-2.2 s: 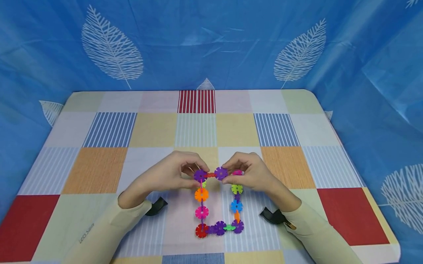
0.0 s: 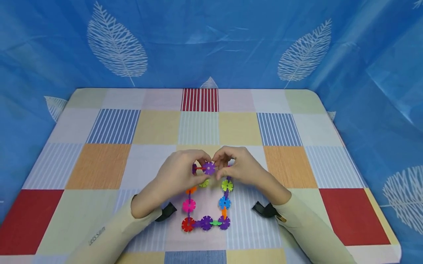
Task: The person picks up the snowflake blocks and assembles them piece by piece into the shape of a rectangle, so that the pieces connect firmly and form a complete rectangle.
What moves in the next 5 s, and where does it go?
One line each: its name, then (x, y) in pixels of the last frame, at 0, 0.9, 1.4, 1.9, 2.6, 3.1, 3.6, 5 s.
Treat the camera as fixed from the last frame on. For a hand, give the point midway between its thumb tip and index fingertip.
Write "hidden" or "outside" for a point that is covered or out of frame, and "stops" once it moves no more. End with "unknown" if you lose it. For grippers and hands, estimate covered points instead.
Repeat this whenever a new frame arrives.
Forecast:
yellow-green snowflake block: (205, 183) (205, 180) (211, 169) (223, 162) (222, 165) (221, 166) (217, 160) (214, 159)
left hand: (211, 172) (202, 172) (204, 168) (212, 165) (215, 168) (218, 169) (212, 164) (212, 163)
right hand: (216, 171) (208, 182) (212, 169) (226, 163) (224, 167) (225, 169) (229, 158) (226, 163)

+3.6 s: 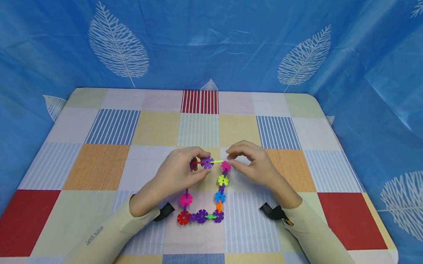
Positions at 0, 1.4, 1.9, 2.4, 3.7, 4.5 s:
yellow-green snowflake block: (217, 162) (213, 161) (210, 166) (210, 169) (215, 169) (214, 167)
right hand: (228, 160) (225, 165) (224, 165) (223, 167) (226, 167) (227, 166)

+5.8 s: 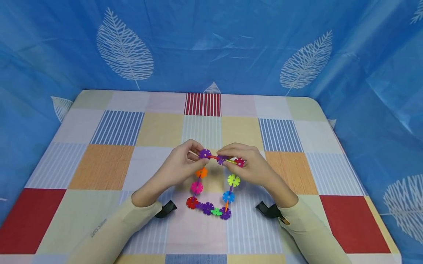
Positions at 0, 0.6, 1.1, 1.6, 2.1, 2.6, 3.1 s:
multicolored snowflake block frame: (215, 184) (220, 174) (223, 166) (224, 162) (224, 155) (215, 150) (217, 148)
yellow-green snowflake block: (231, 161) (237, 153) (244, 148) (247, 147) (247, 145) (244, 149) (240, 153)
left hand: (207, 158) (198, 168) (197, 177) (196, 168) (196, 168) (190, 155) (196, 153)
right hand: (222, 160) (231, 148) (238, 142) (241, 140) (243, 138) (237, 145) (240, 146)

